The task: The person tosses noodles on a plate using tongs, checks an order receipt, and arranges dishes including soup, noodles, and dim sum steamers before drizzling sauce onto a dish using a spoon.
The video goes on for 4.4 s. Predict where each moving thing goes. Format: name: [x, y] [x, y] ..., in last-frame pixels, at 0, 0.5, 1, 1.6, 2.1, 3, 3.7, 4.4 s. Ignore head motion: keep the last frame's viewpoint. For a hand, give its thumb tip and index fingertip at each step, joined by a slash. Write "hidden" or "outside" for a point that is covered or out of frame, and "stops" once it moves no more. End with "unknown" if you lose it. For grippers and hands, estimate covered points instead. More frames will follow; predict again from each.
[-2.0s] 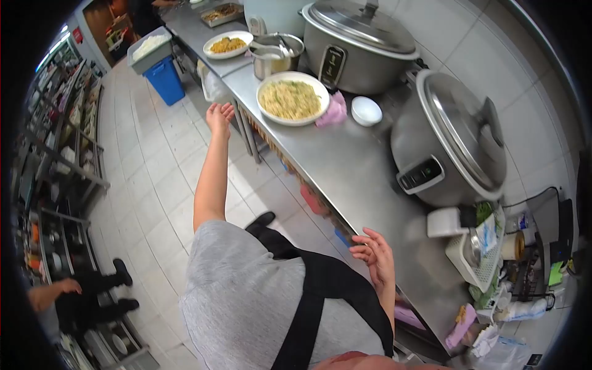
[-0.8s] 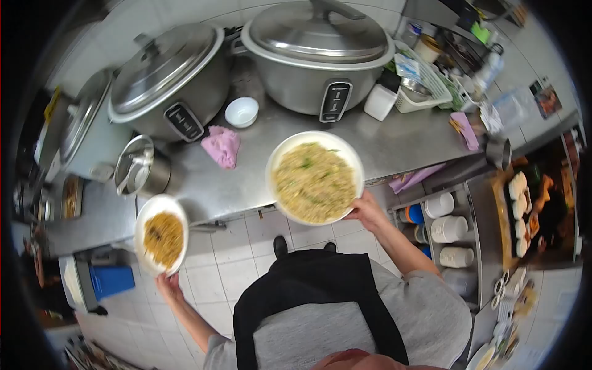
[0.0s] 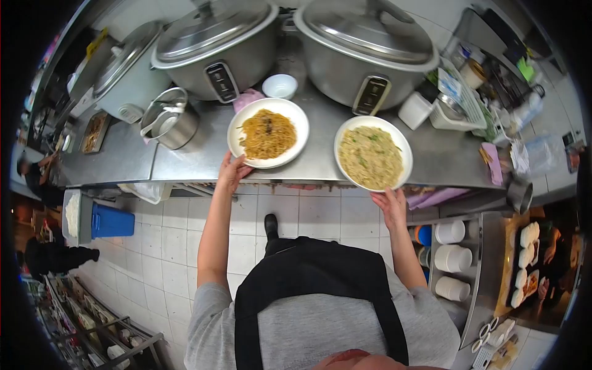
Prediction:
white plate of fried noodles: [268, 133] [275, 137] [275, 137] [275, 137] [280, 135] hidden [280, 136] [279, 135]
white plate of fried rice: [373, 154] [342, 141] stops
metal tongs: hidden [153, 106] [155, 105] [190, 134] [270, 140] [266, 89] [273, 136] [258, 124]
left hand: [244, 156]/[237, 149] [169, 168]/[171, 162] [162, 198]/[163, 193] [224, 168]/[222, 157] [247, 158]/[242, 145] unknown
right hand: [389, 187]/[388, 184] [209, 120]/[202, 105] [150, 99]/[148, 98] [204, 146]/[205, 131] [278, 147]/[281, 142] [285, 94]/[286, 88] [294, 134]/[294, 133] [273, 126]/[272, 124]

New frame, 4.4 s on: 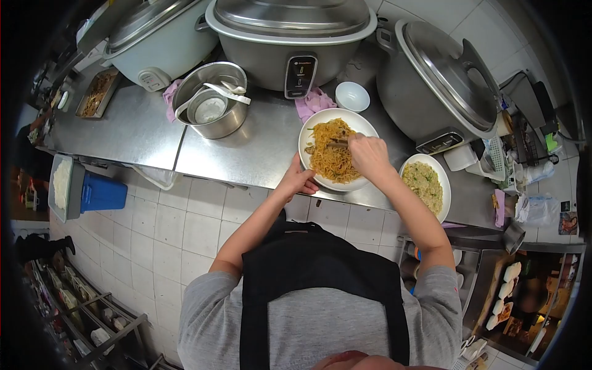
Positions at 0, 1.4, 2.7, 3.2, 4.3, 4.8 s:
metal tongs: [340, 143] [368, 157] [335, 134] [342, 130] [359, 128] [356, 139]
left hand: [313, 172]/[303, 152] [297, 163]/[289, 142] [292, 168]/[284, 143] [292, 169]/[285, 143] [292, 169]/[286, 143] [264, 197]/[262, 188]
right hand: [358, 151]/[357, 148] [386, 166]/[391, 165] [355, 135]/[356, 131] [362, 132]/[362, 127] [377, 134]/[381, 133] [372, 148]/[372, 141]

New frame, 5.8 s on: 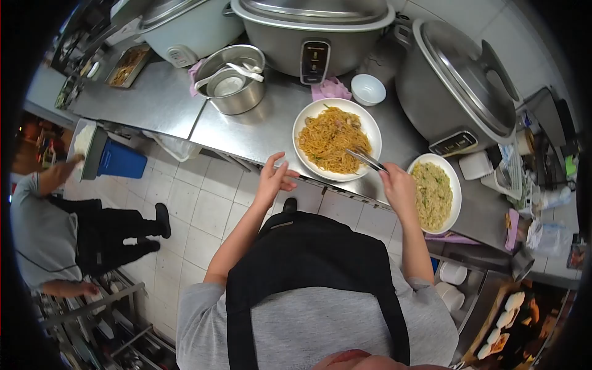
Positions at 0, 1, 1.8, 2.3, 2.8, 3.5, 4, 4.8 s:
metal tongs: [366, 160] [358, 167] [365, 138] [347, 120] [342, 127] [322, 117] [297, 125] [339, 106]
left hand: [288, 165]/[284, 157] [303, 159]/[291, 139] [303, 160]/[290, 138] [294, 154]/[287, 133] unknown
right hand: [382, 172]/[384, 166] [381, 172]/[387, 174] [387, 147]/[390, 144] [364, 126]/[367, 125] [360, 128]/[366, 126] [343, 120]/[349, 119] [321, 126]/[321, 124] [357, 109]/[361, 108]

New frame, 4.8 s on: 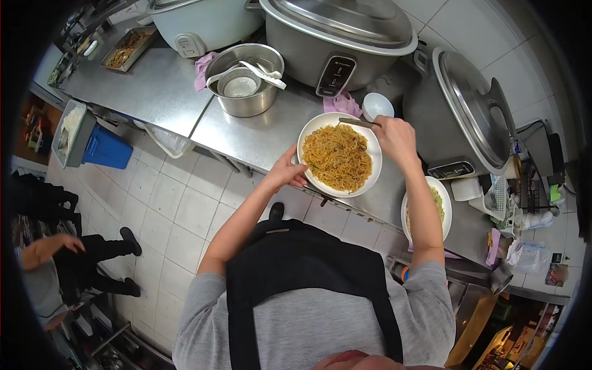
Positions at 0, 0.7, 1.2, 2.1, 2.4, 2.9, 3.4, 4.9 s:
metal tongs: [358, 123] [376, 162] [371, 173] [365, 165] [368, 170] [286, 55] [257, 57] hidden
left hand: [306, 168]/[298, 144] [309, 170]/[296, 150] [306, 174]/[295, 155] [258, 160]/[277, 167] [246, 167]/[257, 167] [217, 170]/[241, 178] [287, 154]/[287, 145] [305, 159]/[306, 146]
right hand: [376, 128]/[379, 127] [392, 172]/[396, 173] [386, 177]/[390, 175] [389, 169]/[389, 168] [386, 174]/[390, 174] [317, 71]/[314, 60] [272, 57]/[271, 57] [331, 98]/[339, 85]

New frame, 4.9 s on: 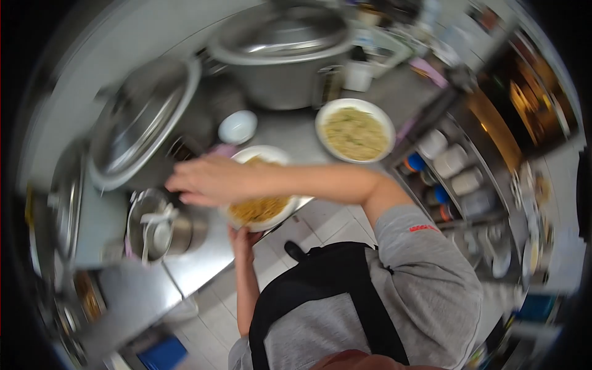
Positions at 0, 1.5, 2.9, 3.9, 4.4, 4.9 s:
white plate of fried noodles: [261, 190] [516, 230] [518, 226] stops
squeeze bottle of brown sauce: hidden [541, 205] [541, 205] [540, 206] [554, 214] [533, 225]
left hand: [247, 225]/[238, 216] [512, 222]/[510, 215] [448, 229]/[441, 233] [421, 231]/[414, 235] [417, 239]/[408, 243] [446, 221]/[439, 222]
right hand: [191, 202]/[184, 188] [534, 264]/[536, 260] [538, 217]/[538, 216] [535, 209]/[540, 208] [554, 212]/[555, 211] [528, 233]/[530, 230]

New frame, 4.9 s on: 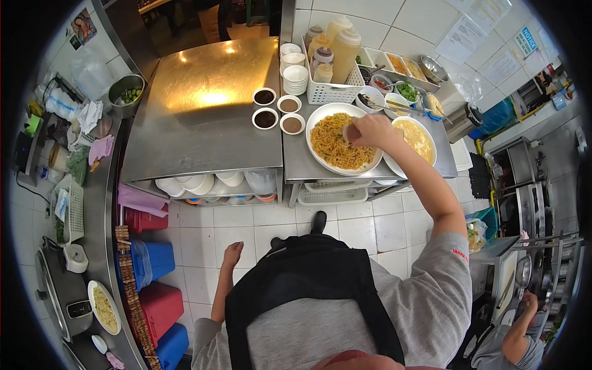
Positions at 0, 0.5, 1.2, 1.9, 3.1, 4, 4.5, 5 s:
white plate of fried noodles: [343, 140] [343, 140] [346, 138] [346, 137] [294, 123] [281, 113] stops
squeeze bottle of brown sauce: [356, 132] [379, 132] [438, 154] [447, 155] hidden hidden [412, 91] [412, 91]
white bowl of egg soup on a saucer: [413, 143] [413, 143] [413, 143] [413, 143] [413, 143] [413, 143] [413, 143] [443, 149]
left hand: [242, 242]/[241, 245] [301, 163]/[306, 173] [325, 158]/[314, 152] [322, 160]/[314, 151] [297, 151]/[278, 149] [266, 191]/[251, 178] [385, 144]/[397, 151] [432, 146]/[421, 142]
right hand: [362, 146]/[364, 133] [383, 140]/[380, 125] [438, 162]/[442, 152] [439, 153]/[439, 144] [392, 120]/[394, 103] [343, 174]/[300, 178] [407, 187]/[410, 175] [461, 143]/[449, 141]

